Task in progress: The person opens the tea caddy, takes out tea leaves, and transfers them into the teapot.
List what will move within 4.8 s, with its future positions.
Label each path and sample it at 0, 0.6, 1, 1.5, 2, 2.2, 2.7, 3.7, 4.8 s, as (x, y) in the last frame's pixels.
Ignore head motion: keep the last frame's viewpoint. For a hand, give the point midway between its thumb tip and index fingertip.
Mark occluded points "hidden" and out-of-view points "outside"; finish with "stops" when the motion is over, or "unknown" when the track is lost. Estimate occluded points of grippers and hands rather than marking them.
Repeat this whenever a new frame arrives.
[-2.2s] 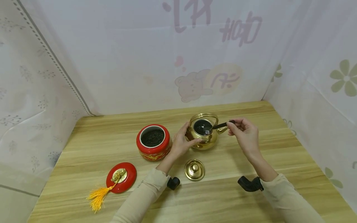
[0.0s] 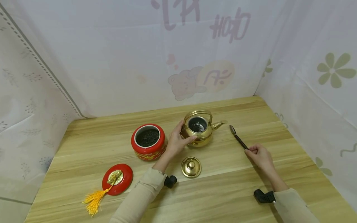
gold teapot lid: (191, 167) (191, 167) (191, 167) (191, 167) (191, 167) (190, 167) (190, 167) (206, 138) (196, 123)
right hand: (244, 152) (243, 154) (243, 148) (218, 146) (189, 164) (185, 167) (185, 169) (203, 138) (194, 121)

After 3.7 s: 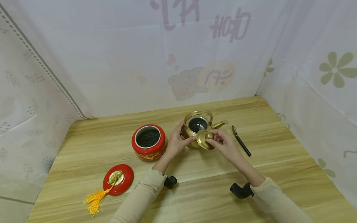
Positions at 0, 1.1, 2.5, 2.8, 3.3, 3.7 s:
gold teapot lid: (206, 139) (197, 124) stops
right hand: (204, 139) (194, 121) (193, 122) (193, 122) (195, 122) (195, 126)

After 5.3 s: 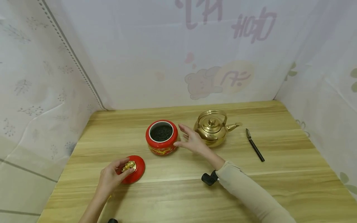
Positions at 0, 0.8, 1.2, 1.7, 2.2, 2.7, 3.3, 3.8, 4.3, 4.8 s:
red caddy lid with yellow tassel: (132, 169) (131, 169) (132, 169) (133, 168) (138, 145) (154, 132) (161, 130) stops
left hand: (126, 165) (125, 168) (125, 168) (125, 166) (130, 143) (146, 128) (154, 127) (155, 127) stops

